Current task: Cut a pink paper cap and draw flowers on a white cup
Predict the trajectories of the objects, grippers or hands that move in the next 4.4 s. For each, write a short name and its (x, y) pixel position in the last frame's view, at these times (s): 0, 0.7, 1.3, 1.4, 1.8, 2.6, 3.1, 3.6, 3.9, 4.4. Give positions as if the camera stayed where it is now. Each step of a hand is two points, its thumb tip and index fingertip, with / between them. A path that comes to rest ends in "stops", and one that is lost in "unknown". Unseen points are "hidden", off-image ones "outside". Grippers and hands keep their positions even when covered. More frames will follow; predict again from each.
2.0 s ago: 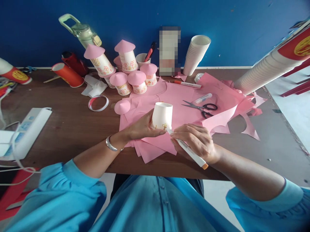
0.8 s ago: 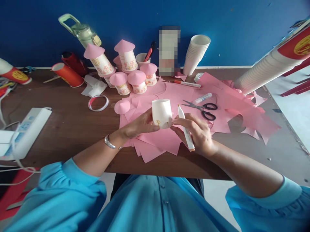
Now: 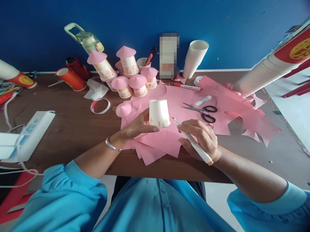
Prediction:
white paper cup with drawn flowers: (159, 113) (161, 116) (161, 115) (161, 115) (160, 114) (143, 97) (138, 98) (139, 100) stops
white marker with orange end: (194, 143) (192, 148) (191, 147) (191, 147) (191, 137) (178, 125) (175, 128) (159, 107) (168, 112) (169, 110)
left hand: (162, 131)/(166, 110) (168, 135)/(167, 108) (166, 132)/(164, 108) (164, 133)/(164, 108) (164, 132)/(165, 106) (144, 110)/(147, 91) (135, 110)/(146, 95) (140, 113)/(146, 94) (142, 115)/(148, 100) (130, 115)/(145, 103)
right hand: (180, 139)/(177, 126) (176, 136)/(172, 134) (174, 137)/(172, 133) (174, 138)/(172, 134) (178, 134)/(172, 128) (172, 124)/(168, 119) (171, 126)/(166, 123) (159, 107)/(153, 99) (170, 108)/(163, 107) (167, 108)/(161, 104)

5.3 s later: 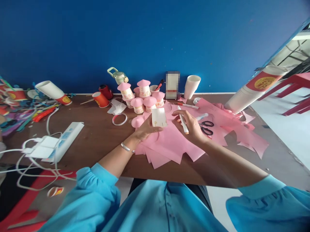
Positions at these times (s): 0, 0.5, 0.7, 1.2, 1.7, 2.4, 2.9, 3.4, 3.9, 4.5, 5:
white paper cup with drawn flowers: (159, 118) (171, 122) (170, 123) (168, 122) (168, 124) stops
white marker with orange end: (183, 121) (187, 134) (186, 134) (195, 143) (193, 147) (194, 147) (191, 147) (189, 144) (193, 143) (192, 145) (192, 146)
left hand: (163, 129)/(163, 115) (179, 135)/(179, 124) (176, 136)/(179, 123) (172, 134)/(176, 119) (173, 137)/(176, 118) (174, 135)/(178, 119) (172, 133)/(178, 119) (173, 131)/(179, 119) (170, 131)/(177, 121) (171, 132)/(177, 123) (174, 132)/(179, 118)
right hand: (174, 122)/(173, 116) (178, 132)/(177, 127) (177, 133)/(176, 128) (184, 139)/(178, 131) (180, 140)/(179, 138) (179, 141)/(179, 138) (178, 141)/(177, 138) (178, 140)/(176, 133) (182, 138)/(178, 132) (179, 140)/(180, 137) (179, 141)/(178, 138)

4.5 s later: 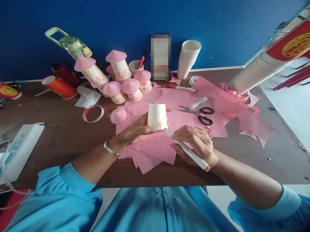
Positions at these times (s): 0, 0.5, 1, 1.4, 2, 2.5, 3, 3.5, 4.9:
white marker with orange end: (188, 151) (188, 152) (187, 152) (187, 148) (190, 149) (186, 148) (187, 137) (178, 115) (171, 104)
small orange marker cap: (169, 110) (169, 110) (169, 110) (169, 110) (169, 110) (169, 110) (169, 110) (169, 110) (152, 101)
left hand: (160, 131)/(168, 116) (163, 131)/(170, 109) (164, 133)/(171, 112) (163, 133)/(171, 112) (155, 127)/(162, 115) (158, 129)/(164, 115) (167, 137)/(162, 107) (166, 135)/(157, 103) (158, 105)/(156, 99)
right hand: (171, 142)/(172, 140) (170, 142)/(169, 142) (169, 142)/(169, 143) (172, 141)/(170, 139) (173, 141)/(172, 137) (170, 143)/(168, 136) (177, 133)/(169, 126) (183, 124)/(172, 105) (169, 104)/(164, 105)

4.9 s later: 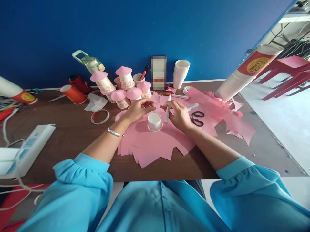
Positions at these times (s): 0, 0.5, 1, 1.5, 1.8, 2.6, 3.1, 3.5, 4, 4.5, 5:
white marker with orange end: (168, 108) (177, 103) (173, 105) (170, 105) (172, 103) (164, 102) (171, 104) stops
small orange marker cap: (152, 105) (156, 104) (158, 107) (156, 107) (161, 104) (155, 102) (162, 102) stops
white marker with red end: (180, 97) (180, 97) (180, 97) (180, 97) (180, 97) (187, 91) (193, 87) (160, 105) (157, 108) stops
right hand: (166, 108)/(162, 109) (170, 103)/(165, 100) (165, 104)/(163, 106) (170, 102)/(171, 106) (174, 99)/(175, 102) (171, 99)/(168, 99) (190, 91)/(187, 91) (164, 107)/(161, 103) (171, 85)/(162, 72) (171, 87)/(162, 76) (162, 104)/(159, 101)

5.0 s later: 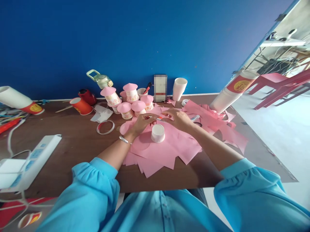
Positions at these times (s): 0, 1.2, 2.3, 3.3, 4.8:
white paper cup with drawn flowers: (158, 133) (158, 133) (158, 133) (159, 116) (162, 122)
white marker with red end: (160, 119) (160, 121) (175, 111) (180, 114) (180, 136)
left hand: (158, 117)/(159, 119) (158, 118)/(158, 120) (156, 139)/(165, 121) (157, 118)/(163, 114) (169, 132)/(170, 121)
right hand: (164, 115)/(161, 113) (171, 101)/(164, 87) (178, 111)/(177, 111) (186, 110)/(186, 114) (172, 131)/(170, 134)

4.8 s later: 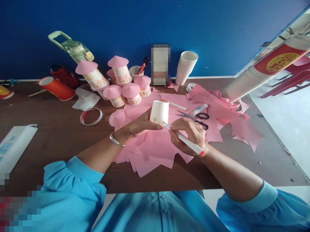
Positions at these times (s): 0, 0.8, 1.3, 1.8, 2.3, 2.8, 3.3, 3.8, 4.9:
left hand: (169, 128)/(170, 112) (166, 129)/(167, 118) (166, 129)/(168, 119) (167, 130)/(166, 118) (167, 130)/(165, 119) (167, 131)/(166, 122) (167, 132)/(166, 117) (167, 131)/(166, 118) (164, 131)/(166, 119)

